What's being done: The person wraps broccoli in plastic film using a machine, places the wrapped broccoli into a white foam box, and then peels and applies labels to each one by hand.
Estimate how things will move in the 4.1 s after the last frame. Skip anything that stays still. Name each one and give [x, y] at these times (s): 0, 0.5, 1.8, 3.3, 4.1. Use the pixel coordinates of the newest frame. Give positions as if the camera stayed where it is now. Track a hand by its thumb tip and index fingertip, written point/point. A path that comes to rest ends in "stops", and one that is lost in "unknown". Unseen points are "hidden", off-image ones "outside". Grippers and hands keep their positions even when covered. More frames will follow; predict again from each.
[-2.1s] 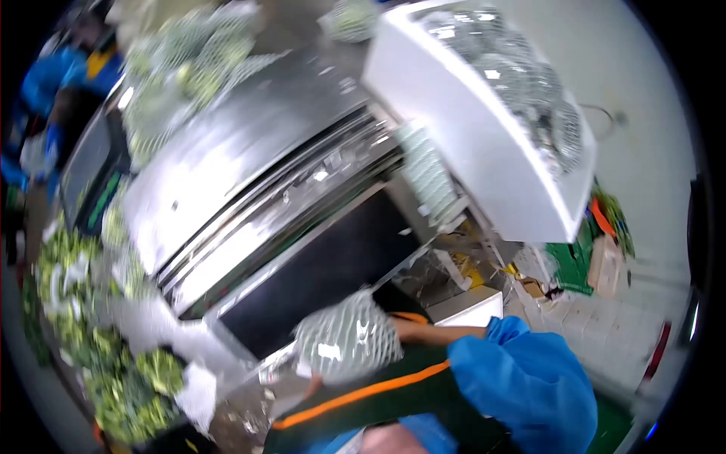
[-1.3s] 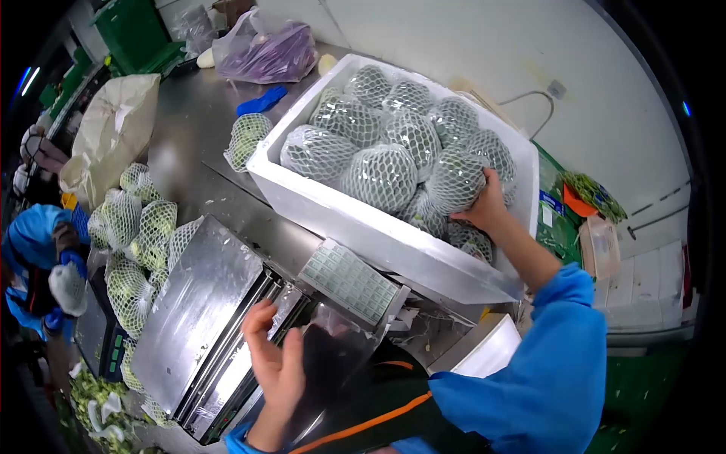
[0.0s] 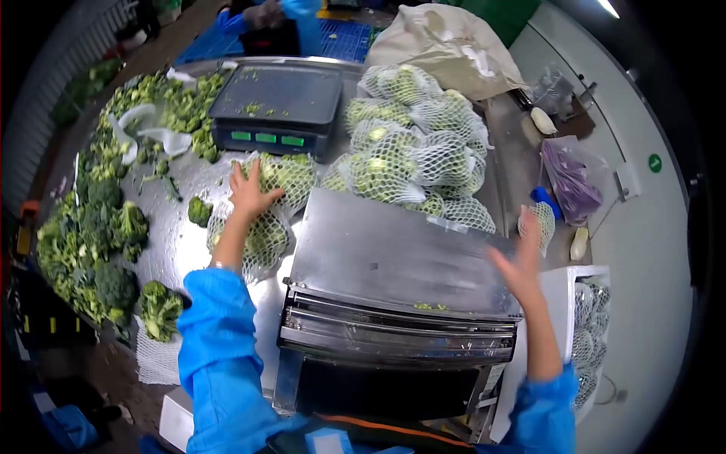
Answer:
broccoli in white foam net: [442, 159] [463, 173] [514, 327] [386, 435] [560, 433]
left hand: [279, 194]/[258, 161] [257, 298]/[241, 265] [422, 321]/[420, 318] [335, 418]/[338, 428] [570, 425]/[583, 409]
right hand: [498, 255]/[528, 217] [490, 169]/[478, 157] [599, 325]/[591, 323] [441, 424]/[435, 427] [575, 446]/[567, 421]

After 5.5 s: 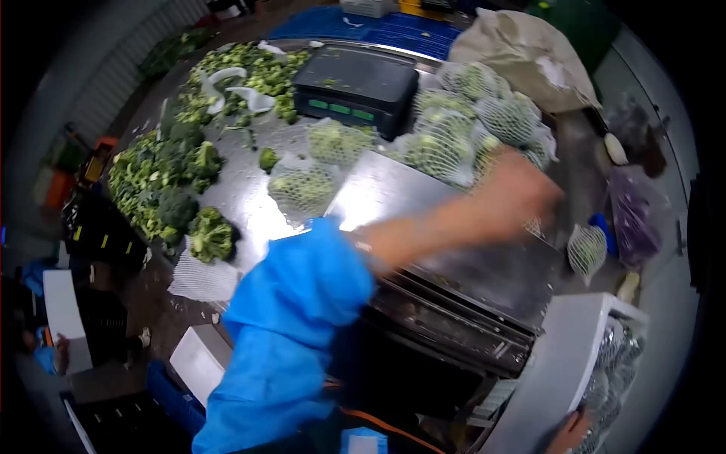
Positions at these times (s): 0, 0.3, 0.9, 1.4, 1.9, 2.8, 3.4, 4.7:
broccoli in white foam net: [507, 119] [507, 119] [507, 119] [507, 119] [504, 118] [487, 251] [487, 251] [388, 418]
left hand: [538, 220]/[547, 201] [288, 149]/[284, 136] [337, 166]/[344, 158] [334, 194]/[339, 188] [290, 223]/[297, 214] [377, 287]/[357, 279] [422, 146]/[429, 157] [322, 336]/[327, 351]
right hand: [571, 416]/[580, 409] [568, 414]/[580, 410] [512, 165]/[543, 156] [519, 157]/[542, 138] [519, 113]/[530, 106] [521, 354]/[527, 361] [643, 300]/[638, 287] [471, 442]/[461, 451]

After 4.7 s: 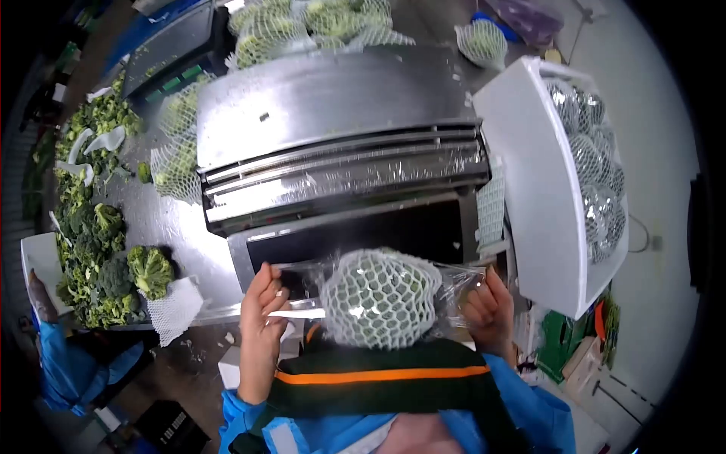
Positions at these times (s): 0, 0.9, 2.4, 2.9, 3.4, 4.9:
broccoli in white foam net: [380, 299] [574, 299] hidden hidden hidden hidden
broccoli in white foam net: hidden hidden outside outside outside [394, 89]
left hand: [260, 265]/[274, 275] [598, 297]/[605, 242] outside unknown
right hand: [493, 268]/[489, 284] [610, 298]/[594, 276] [616, 251]/[622, 253] unknown

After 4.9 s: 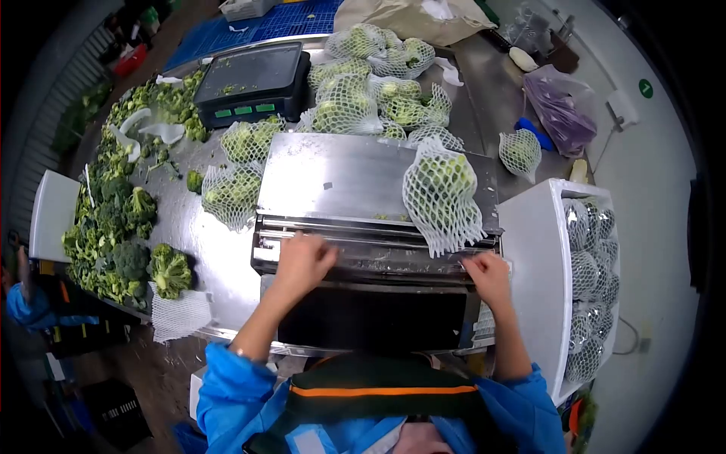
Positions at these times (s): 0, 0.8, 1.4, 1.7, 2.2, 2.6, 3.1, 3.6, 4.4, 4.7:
broccoli in white foam net: [610, 341] [610, 341] [610, 341] [610, 341] [610, 341] [610, 341] [587, 328] [589, 319] stops
broccoli in white foam net: [440, 195] [439, 181] [415, 344] [400, 372] [404, 392] [523, 383] [583, 369] [581, 372] [581, 362] [581, 362]
left hand: [333, 257]/[318, 262] [412, 208]/[416, 155] [334, 336]/[345, 340] [299, 326]/[308, 338] [392, 365]/[394, 363] [544, 365]/[546, 348] [581, 337]/[598, 322] [585, 382]/[617, 374] [608, 374]/[623, 362] [605, 363]/[606, 345]
right hand: [466, 268]/[474, 274] [461, 207]/[457, 180] [468, 371]/[457, 376] [482, 358]/[480, 367] [413, 365]/[395, 362] [559, 395]/[544, 365] [603, 374]/[606, 360] [611, 372]/[609, 361] [606, 332]/[616, 322] [605, 329]/[621, 321]

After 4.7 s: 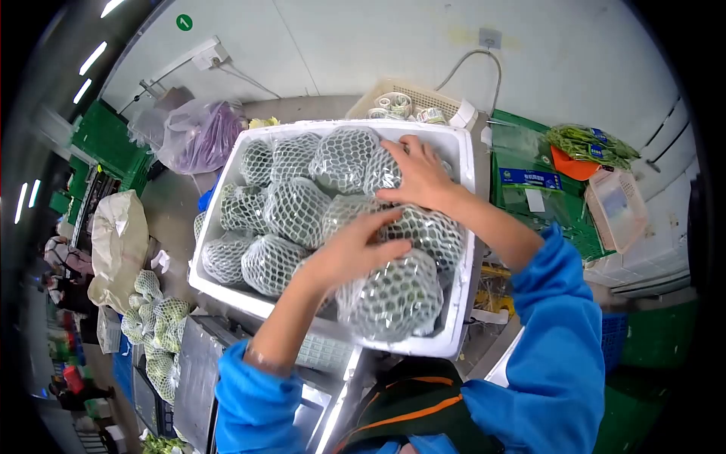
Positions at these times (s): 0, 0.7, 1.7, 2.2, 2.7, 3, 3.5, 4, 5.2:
broccoli in white foam net: [347, 213] [359, 213] [355, 208] [355, 208] [355, 208] [355, 208] [368, 208] [353, 199] [340, 195]
broccoli in white foam net: [310, 280] [310, 280] [346, 290] [329, 274] [313, 273] [323, 270] stops
broccoli in white foam net: [429, 234] [395, 220] [418, 216] [418, 216] [404, 227] [396, 224] [404, 225] [397, 209] [424, 212]
broccoli in white foam net: [389, 295] [389, 295] [398, 300] [382, 291] [404, 284] stops
left hand: [407, 245]/[394, 212] [355, 210]/[347, 191] [354, 306]/[351, 260] [333, 270]/[326, 236] [370, 315]/[364, 277] [364, 305]/[356, 266] [359, 232]/[355, 192] [342, 206]/[336, 176] [418, 208]/[414, 190]
right hand: [382, 191]/[390, 139] [399, 212]/[393, 201] [376, 322]/[368, 298] [354, 291]/[349, 281] [376, 222]/[381, 216] [359, 185]/[366, 183] [432, 184]/[433, 178] [389, 192]/[391, 180] [439, 198]/[436, 188]

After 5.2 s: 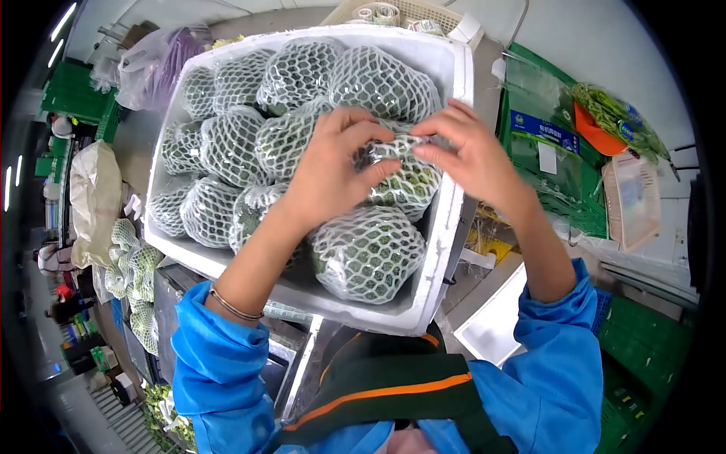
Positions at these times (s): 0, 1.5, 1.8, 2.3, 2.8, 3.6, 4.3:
broccoli in white foam net: [398, 171] [395, 155] [402, 163] [400, 164] [400, 158] [112, 373] [160, 422]
left hand: [390, 164]/[386, 137] [385, 151]/[366, 102] [390, 172]/[381, 138] [405, 179]/[381, 125] [390, 150]/[372, 111] [120, 386]/[97, 348] [163, 425]/[161, 401]
right hand: [423, 151]/[422, 135] [439, 195]/[456, 135] [436, 200]/[460, 131] [438, 199]/[433, 140] [434, 206]/[453, 123] [162, 385]/[117, 358] [152, 422]/[142, 412]

